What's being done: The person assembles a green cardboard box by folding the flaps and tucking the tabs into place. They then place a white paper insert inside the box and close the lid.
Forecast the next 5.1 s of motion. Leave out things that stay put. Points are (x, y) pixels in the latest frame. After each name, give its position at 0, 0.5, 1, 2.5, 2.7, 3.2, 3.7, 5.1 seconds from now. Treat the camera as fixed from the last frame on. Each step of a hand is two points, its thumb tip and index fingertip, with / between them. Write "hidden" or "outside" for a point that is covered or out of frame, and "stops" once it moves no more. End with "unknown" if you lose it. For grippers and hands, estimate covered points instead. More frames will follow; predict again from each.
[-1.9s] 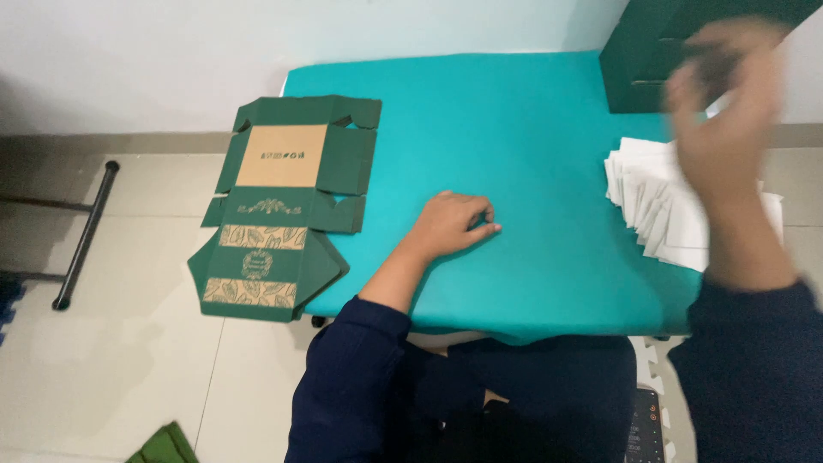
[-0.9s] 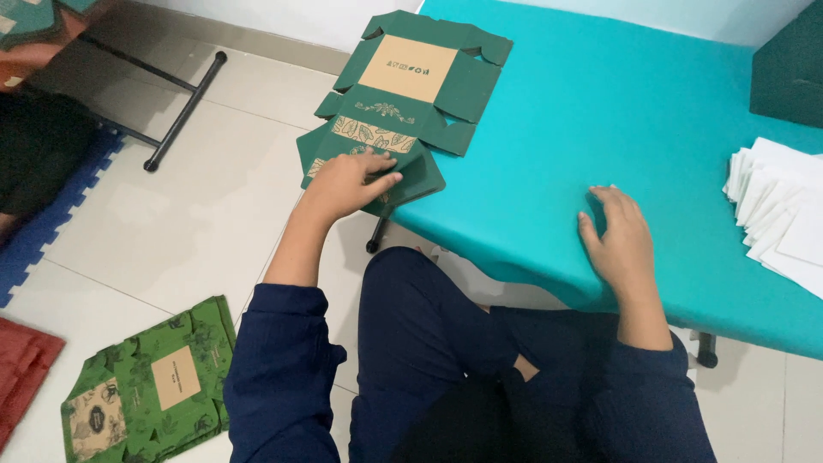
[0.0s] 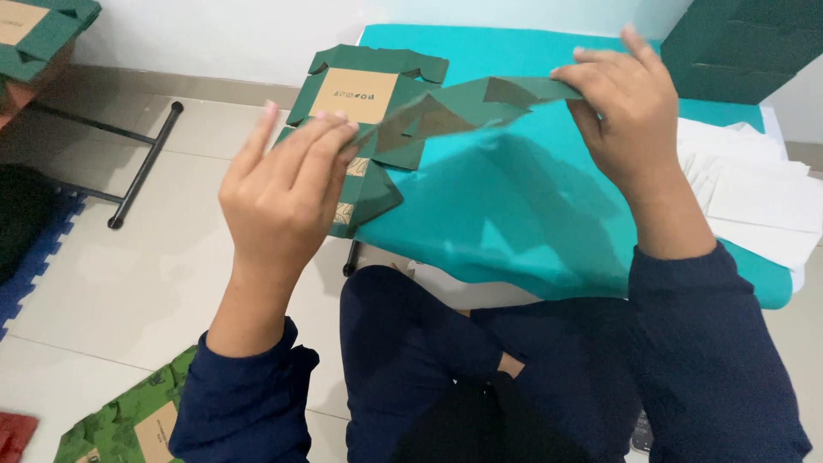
green and brown cardboard box blank: (450, 109) (568, 92) (553, 160) (552, 171) (553, 175) (551, 177) (553, 184) (552, 174)
left hand: (346, 141)/(340, 121) (486, 216)/(495, 187) (488, 262)/(499, 225) (521, 284)/(527, 225) (519, 291)/(523, 229) (515, 278)/(519, 228) (530, 305)/(524, 248) (491, 183)/(461, 147)
right hand: (575, 79)/(560, 69) (640, 140)/(645, 150) (597, 240)/(617, 198) (512, 263)/(532, 224) (518, 266)/(539, 229) (528, 265)/(565, 234) (557, 274)/(563, 251) (537, 211)/(546, 189)

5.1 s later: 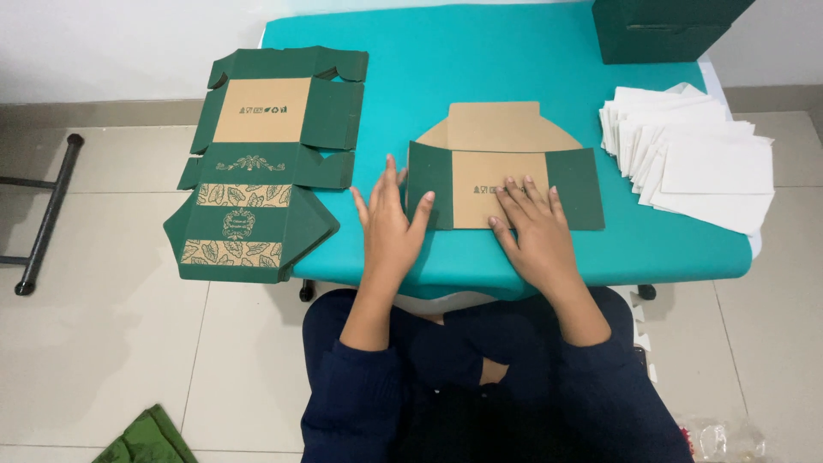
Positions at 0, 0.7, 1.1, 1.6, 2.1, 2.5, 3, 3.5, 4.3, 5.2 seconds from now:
green and brown cardboard box blank: (500, 174) (500, 177) (499, 177) (500, 178) (506, 183) (521, 189) (506, 173) (499, 174) stops
left hand: (434, 198)/(394, 161) (433, 211)/(429, 179) (518, 275)/(488, 210) (491, 286)/(470, 223) (442, 227)/(418, 199) (433, 229)/(419, 207) (432, 180)/(413, 155) (500, 293)/(471, 224) (489, 290)/(483, 227) (499, 310)/(478, 225)
right hand: (489, 218)/(497, 191) (489, 220)/(496, 196) (492, 221)/(501, 192) (541, 223)/(549, 195) (536, 239)/(583, 184) (548, 237)/(639, 181) (550, 211)/(544, 180) (495, 242)/(484, 220) (499, 250)/(508, 228) (575, 155)/(610, 126)

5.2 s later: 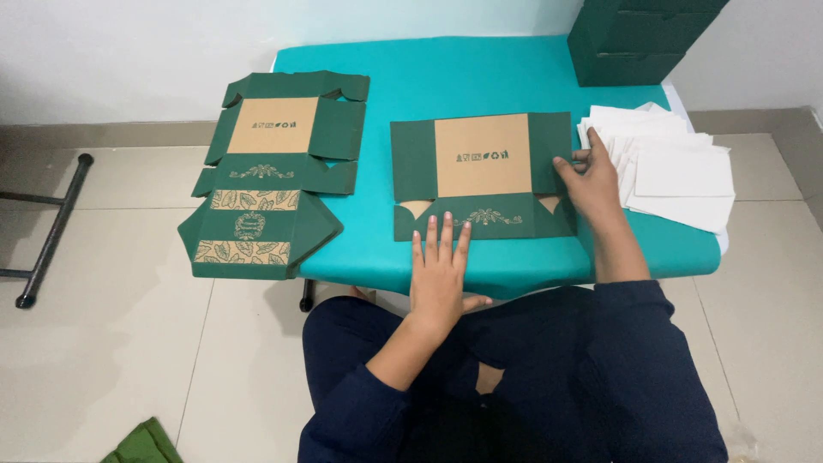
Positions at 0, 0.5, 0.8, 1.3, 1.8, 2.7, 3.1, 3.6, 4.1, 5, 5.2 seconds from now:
green and brown cardboard box blank: (484, 176) (506, 124) (488, 136) (477, 191) (474, 183) stops
left hand: (490, 305)/(468, 224) (487, 298)/(471, 225) (468, 288)/(462, 255) (375, 249)/(377, 229) (356, 221)/(360, 201) (374, 240)/(370, 218) (381, 246)/(379, 222) (383, 244)/(386, 222) (378, 248)/(391, 223) (420, 260)/(391, 226) (421, 261)/(391, 225)
right hand: (554, 163)/(584, 138) (569, 148)/(571, 142) (485, 202)/(474, 192) (410, 278)/(434, 236) (418, 266)/(435, 227) (411, 238)/(388, 220) (414, 241)/(394, 221) (422, 272)/(416, 233) (439, 205)/(435, 182) (468, 280)/(465, 227) (500, 252)/(494, 227)

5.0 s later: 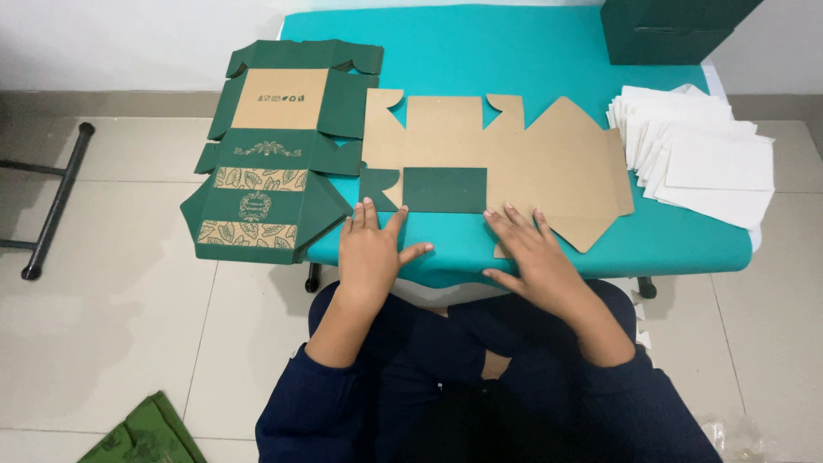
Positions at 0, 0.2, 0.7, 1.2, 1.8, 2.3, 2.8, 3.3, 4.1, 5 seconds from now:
green and brown cardboard box blank: (499, 168) (500, 167) (500, 161) (501, 157) (498, 152) (495, 149) (507, 153) stops
left hand: (432, 247)/(403, 210) (434, 249)/(403, 209) (432, 245)/(404, 208) (493, 260)/(454, 211) (516, 262)/(491, 210) (514, 271)/(490, 211) (513, 263)/(491, 210) stops
right hand: (483, 270)/(483, 215) (519, 242)/(514, 215) (513, 178)/(521, 164) (505, 202)/(509, 185) (517, 204)/(514, 183) (576, 210)/(572, 192) (591, 207)/(587, 198) (594, 189)/(590, 172) (584, 216)/(585, 209) (638, 180)/(641, 168)

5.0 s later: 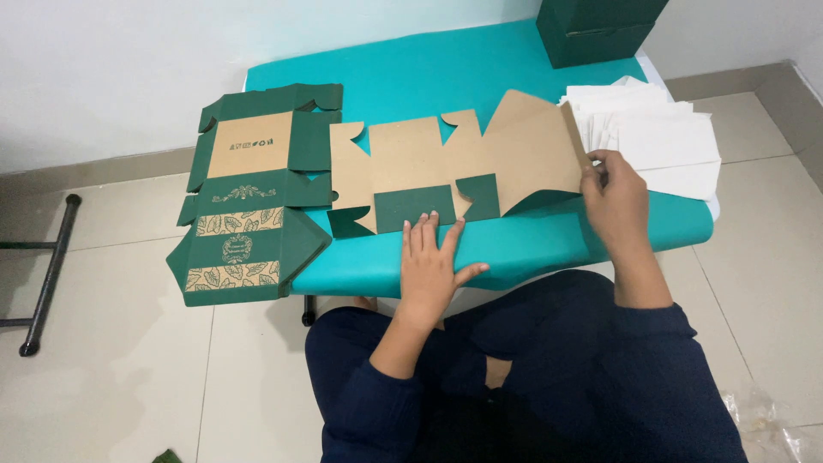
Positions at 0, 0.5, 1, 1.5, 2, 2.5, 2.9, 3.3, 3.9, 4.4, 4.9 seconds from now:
green and brown cardboard box blank: (460, 167) (456, 165) (462, 167) (462, 166) (460, 169) (453, 219) (431, 224) (437, 206) (448, 195) (457, 195) (462, 196)
left hand: (489, 266)/(460, 221) (470, 228)/(424, 200) (448, 268)/(443, 260) (443, 277)/(446, 273) (442, 274)/(446, 271) (364, 299)/(370, 296) (337, 319)/(305, 290) (339, 241)/(310, 211) (373, 281)/(337, 241) (386, 279)/(351, 243) (392, 268)/(355, 237)
right hand: (590, 172)/(592, 160) (533, 265)/(527, 252) (447, 280)/(450, 274) (461, 276)/(448, 264) (494, 261)/(486, 253) (543, 233)/(527, 207) (494, 278)/(481, 250) (458, 279)/(443, 264) (438, 282)/(438, 254) (389, 252)/(388, 249) (376, 237)/(366, 228)

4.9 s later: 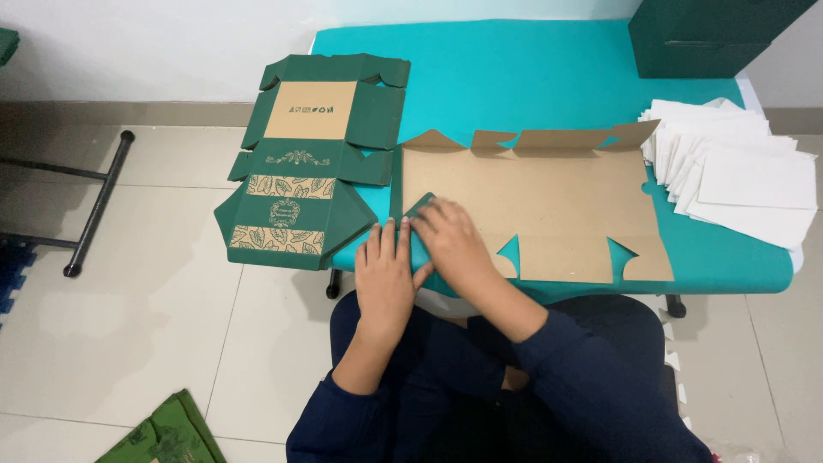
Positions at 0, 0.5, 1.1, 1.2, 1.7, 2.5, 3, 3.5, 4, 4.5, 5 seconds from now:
left hand: (438, 261)/(406, 223) (454, 262)/(415, 226) (483, 273)/(448, 217) (483, 278)/(448, 217) (482, 305)/(471, 227) (481, 318)/(477, 225) (480, 307)/(479, 226) stops
right hand: (426, 227)/(417, 215) (456, 254)/(444, 231) (491, 287)/(479, 242) (499, 280)/(488, 247) (495, 277)/(489, 258) (497, 219)/(506, 179) (496, 247)/(496, 236) (487, 264)/(491, 234) (561, 220)/(565, 199) (541, 232)/(536, 222) (539, 246)/(533, 235)

